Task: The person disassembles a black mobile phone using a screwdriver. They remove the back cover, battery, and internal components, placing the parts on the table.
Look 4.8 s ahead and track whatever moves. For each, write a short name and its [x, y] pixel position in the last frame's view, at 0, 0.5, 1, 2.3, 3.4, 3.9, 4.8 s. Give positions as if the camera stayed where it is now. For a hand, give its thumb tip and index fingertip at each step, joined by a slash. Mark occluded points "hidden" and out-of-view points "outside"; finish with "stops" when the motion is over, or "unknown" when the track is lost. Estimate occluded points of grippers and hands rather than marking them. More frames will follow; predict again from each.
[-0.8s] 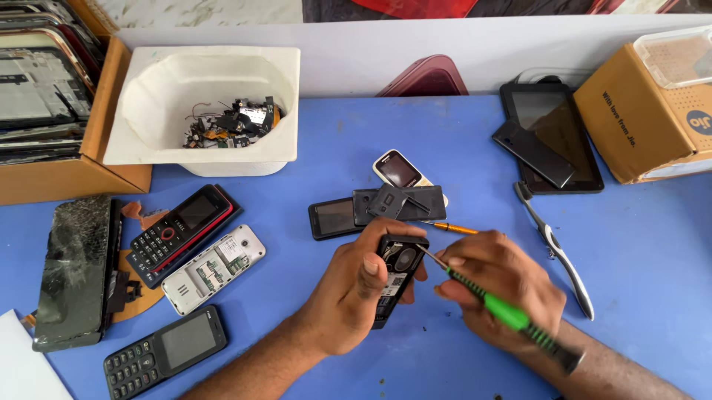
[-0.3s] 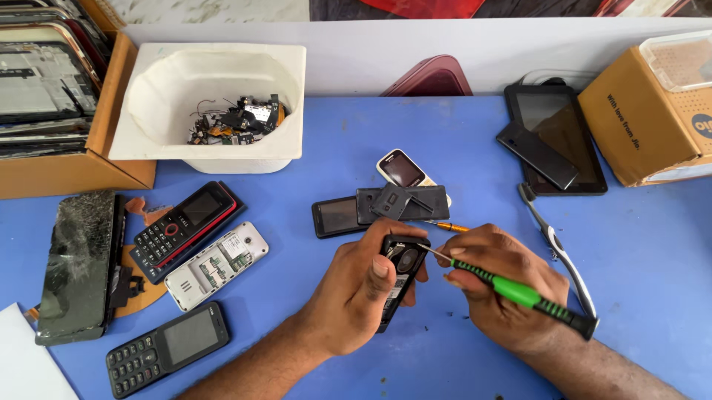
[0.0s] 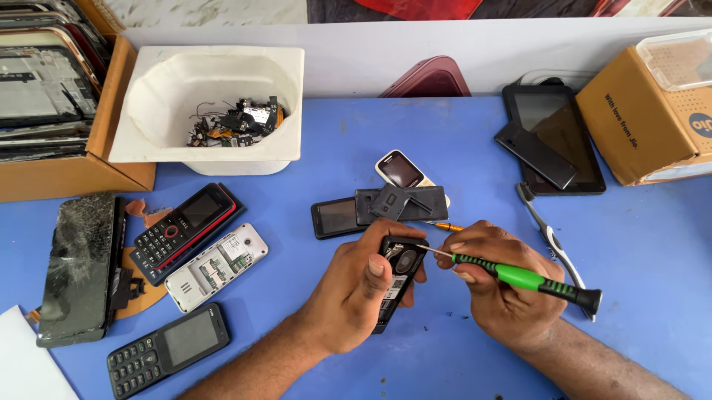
black keypad phone with exposed back: [396, 282] [397, 283] [384, 282] [407, 271] [406, 240] [406, 243] [410, 248]
green and black screwdriver: [514, 276] [521, 259] [547, 270] [476, 247] [471, 234] [473, 239] [476, 243]
left hand: [380, 263]/[422, 241] [378, 262]/[424, 244] [346, 216]/[419, 232] [386, 279]/[423, 208] [406, 246]/[404, 188] [405, 245]/[405, 186] [408, 253]/[412, 195]
right hand: [459, 269]/[464, 247] [475, 258]/[472, 244] [513, 253]/[511, 230] [432, 262]/[440, 238] [427, 242]/[438, 225] [427, 246]/[439, 228] [427, 247]/[445, 235]

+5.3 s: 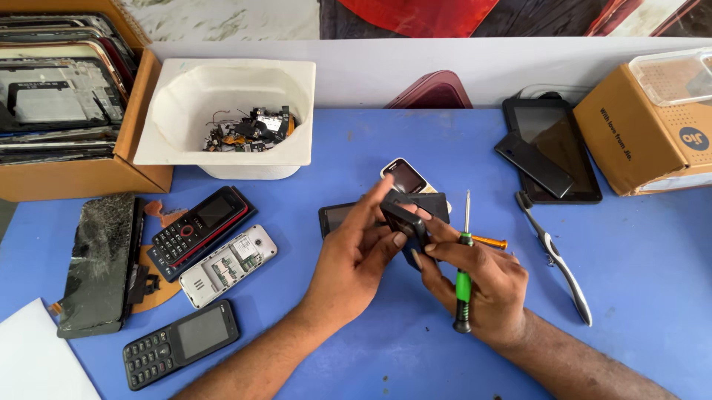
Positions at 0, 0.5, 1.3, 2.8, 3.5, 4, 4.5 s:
black keypad phone with exposed back: [408, 231] [400, 250] [368, 234] [392, 250] [401, 257] stops
green and black screwdriver: [464, 269] [455, 277] [439, 293] [467, 280] [467, 292] [462, 285] [448, 293]
left hand: [401, 238]/[389, 176] [386, 226]/[394, 178] [339, 189]/[382, 188] [362, 201]/[389, 186] [374, 210]/[403, 191] [374, 215]/[401, 191] [377, 217]/[395, 186]
right hand: [418, 254]/[440, 246] [415, 279]/[427, 239] [406, 274]/[417, 258] [431, 252]/[443, 242] [429, 269]/[441, 256] [423, 266]/[436, 252] [410, 275]/[424, 263]

